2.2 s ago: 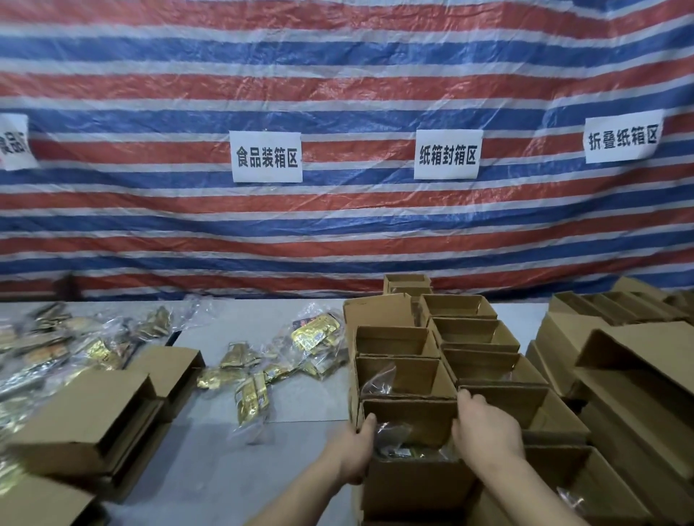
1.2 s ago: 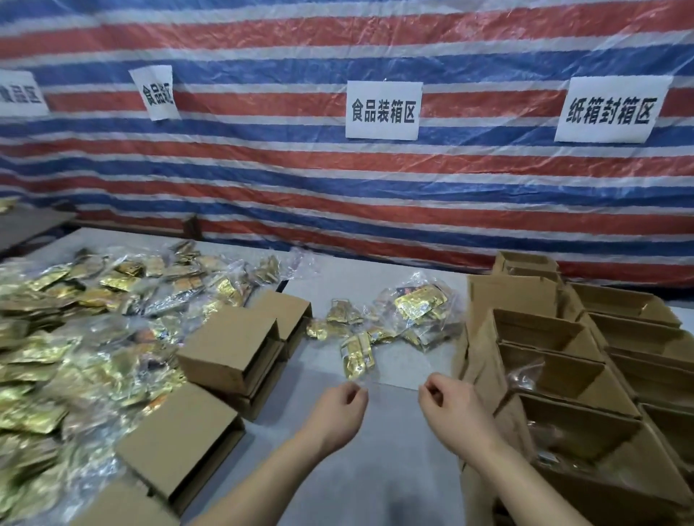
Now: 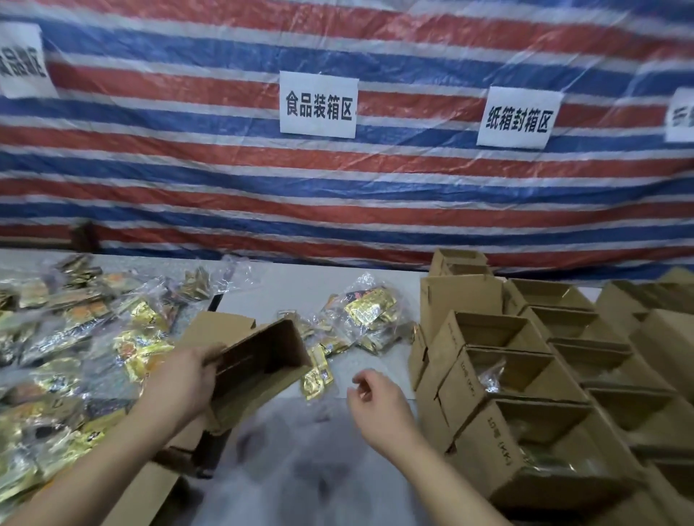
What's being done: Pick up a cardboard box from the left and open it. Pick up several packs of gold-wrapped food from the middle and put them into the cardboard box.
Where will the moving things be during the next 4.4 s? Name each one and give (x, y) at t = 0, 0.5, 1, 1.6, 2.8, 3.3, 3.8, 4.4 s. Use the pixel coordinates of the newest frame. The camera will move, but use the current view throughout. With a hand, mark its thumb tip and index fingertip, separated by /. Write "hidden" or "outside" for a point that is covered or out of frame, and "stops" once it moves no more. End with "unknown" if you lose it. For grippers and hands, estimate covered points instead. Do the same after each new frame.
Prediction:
small open cardboard box: (255, 374) (371, 465) (360, 480) outside outside outside outside outside
clear bag of gold food packs: (317, 374) (317, 374) (317, 374) (317, 374) (318, 376) (403, 353) (432, 399) outside
left hand: (212, 360)/(230, 349) (344, 434)/(347, 440) (323, 480)/(323, 485) (327, 491)/(316, 505) (327, 385)/(302, 378) unknown
right hand: (349, 388)/(350, 389) (400, 431)/(399, 408) (382, 479)/(389, 482) (384, 501)/(388, 511) (383, 431)/(379, 442) (406, 329)/(389, 338) (424, 371)/(411, 378) outside

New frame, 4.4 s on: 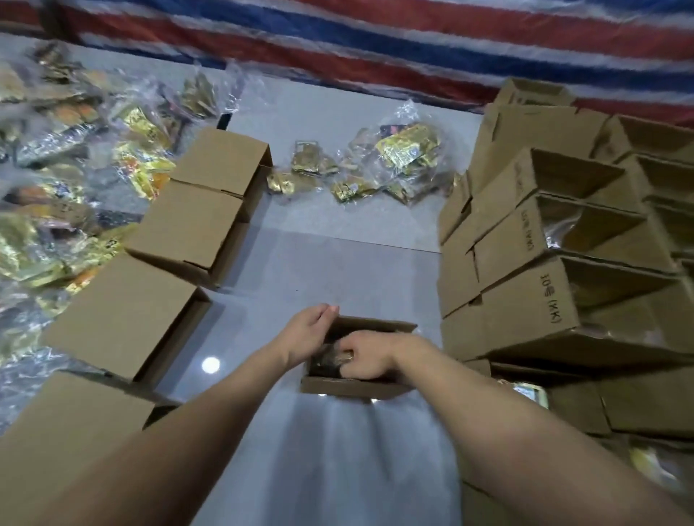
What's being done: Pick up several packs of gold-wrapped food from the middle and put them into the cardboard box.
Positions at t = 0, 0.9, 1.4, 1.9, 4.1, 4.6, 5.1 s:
small open cardboard box: (358, 358) (358, 368) (358, 369) (363, 336) (363, 336) (363, 356) (355, 356)
clear bag of gold food packs: (331, 359) (332, 378) (335, 378) (347, 348) hidden hidden hidden
clear bag of gold food packs: (354, 189) (354, 189) (354, 189) (354, 189) hidden (344, 348) (335, 358)
left hand: (334, 307)/(332, 330) (342, 315)/(331, 336) (340, 320)/(330, 340) (320, 302)/(325, 320) unknown
right hand: (346, 372)/(340, 374) (368, 382)/(361, 372) (377, 398)/(377, 389) (379, 281)/(392, 301) unknown

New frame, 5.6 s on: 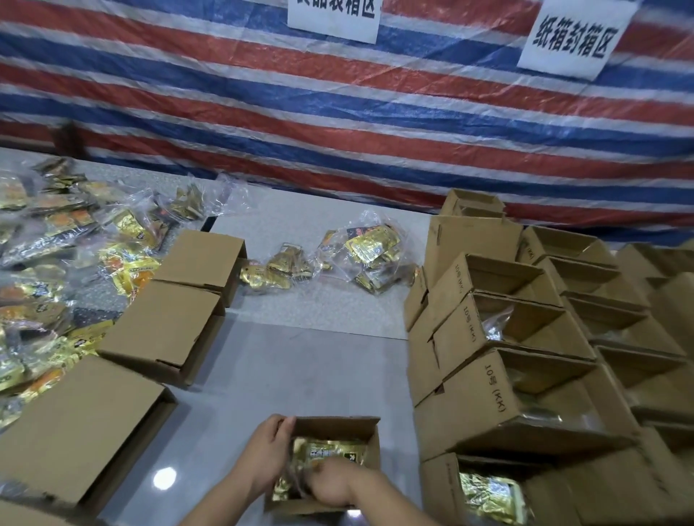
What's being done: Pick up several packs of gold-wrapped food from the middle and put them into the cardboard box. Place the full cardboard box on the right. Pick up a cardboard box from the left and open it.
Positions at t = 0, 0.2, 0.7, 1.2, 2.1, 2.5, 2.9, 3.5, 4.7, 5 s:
small open cardboard box: (323, 464) (327, 464) (338, 462) (579, 518) (549, 481) (556, 479) (551, 471) stops
small open cardboard box: (33, 516) (33, 516) (33, 516) (33, 516) (33, 516) (33, 516) (33, 516) outside (333, 489) (335, 460)
clear bag of gold food packs: (323, 461) (568, 492) stops
left hand: (290, 415)/(294, 426) (294, 426)/(294, 424) (291, 402)/(292, 398) (528, 422)/(540, 446) (524, 422)/(495, 409) (511, 410)/(481, 408) (362, 406)/(361, 408) outside (314, 439)/(302, 440) (329, 393)/(313, 394)
right hand: (302, 470)/(311, 481) (335, 442)/(340, 445) (398, 463)/(394, 457) (692, 506)/(681, 514) (651, 474)/(646, 459) (623, 427)/(643, 448) (449, 382)/(473, 414) (295, 422)/(301, 436) (384, 447)/(377, 451) (377, 417)/(374, 429)

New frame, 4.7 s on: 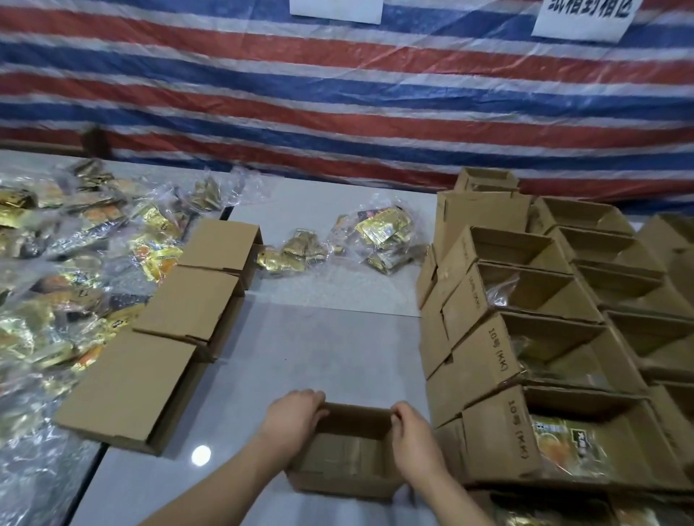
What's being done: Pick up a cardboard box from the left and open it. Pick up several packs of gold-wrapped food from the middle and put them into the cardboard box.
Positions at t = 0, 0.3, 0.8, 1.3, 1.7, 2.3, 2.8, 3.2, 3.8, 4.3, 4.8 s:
small open cardboard box: (347, 450) (347, 418) hidden hidden hidden (361, 415) (344, 435) (339, 427) (340, 425) (347, 430) (352, 426)
clear bag of gold food packs: (305, 246) (305, 246) (308, 240) (317, 251) (350, 224) (434, 306) (342, 380) (316, 417) (309, 421) (310, 421) (322, 431)
left hand: (327, 404)/(317, 406) (339, 362)/(325, 364) (311, 242)/(303, 242) (315, 249)/(307, 235) (345, 220)/(353, 201) (435, 316)/(412, 254) (303, 389)/(299, 376) (309, 390)/(313, 378) (303, 399)/(308, 377) (308, 403)/(311, 380) (303, 402)/(301, 404)
right hand: (394, 411)/(387, 415) (386, 384)/(383, 396) (379, 306)/(378, 317) (375, 303)/(375, 311) (375, 224)/(380, 238) (414, 283)/(408, 280) (332, 397)/(338, 350) (331, 440)/(317, 416) (321, 427)/(325, 422) (320, 456)/(325, 455) (371, 440)/(366, 434)

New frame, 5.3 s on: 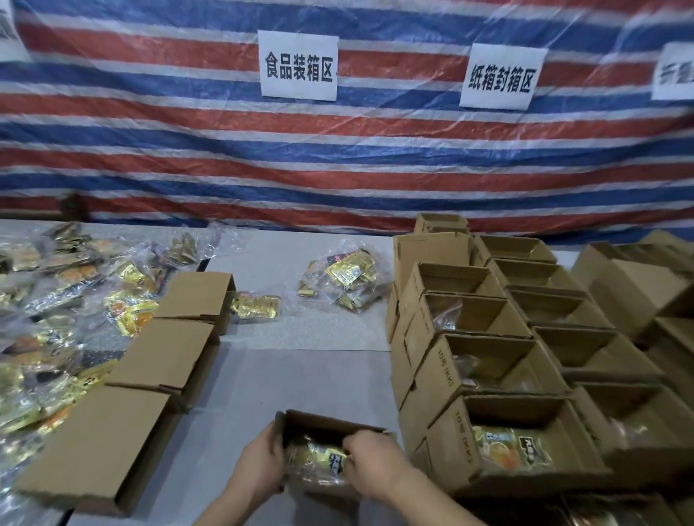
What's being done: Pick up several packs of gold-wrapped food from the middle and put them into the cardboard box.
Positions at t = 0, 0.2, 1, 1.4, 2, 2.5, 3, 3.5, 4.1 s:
small open cardboard box: (329, 453) (329, 436) hidden hidden hidden hidden (297, 486) (299, 494) (297, 479)
clear bag of gold food packs: (255, 306) (255, 306) (255, 306) (253, 302) (277, 325) (341, 290) (357, 369) (275, 470) (266, 470)
left hand: (283, 414)/(293, 428) (278, 405)/(285, 404) unknown
right hand: (351, 457)/(352, 461) (345, 429)/(348, 433) unknown

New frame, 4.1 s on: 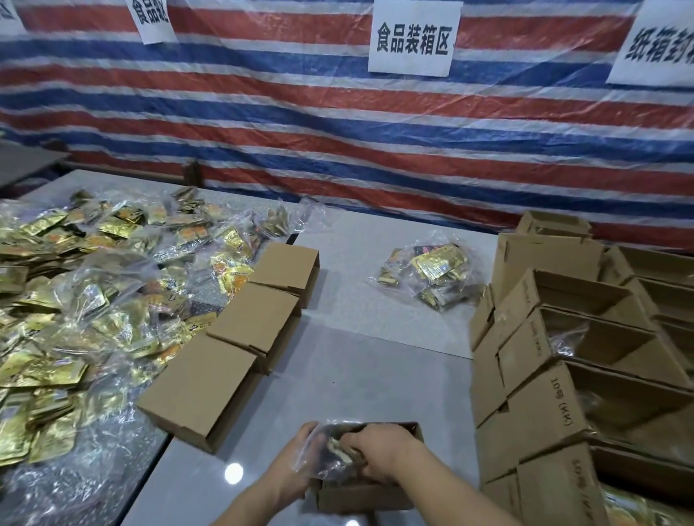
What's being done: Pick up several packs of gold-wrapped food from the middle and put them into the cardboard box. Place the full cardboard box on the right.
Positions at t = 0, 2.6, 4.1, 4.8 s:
small open cardboard box: (367, 472) (386, 495) outside outside
clear bag of gold food packs: (336, 452) outside stops
left hand: (327, 435)/(328, 419) (347, 458)/(351, 446) outside outside
right hand: (360, 463)/(349, 447) (425, 490)/(424, 474) outside outside

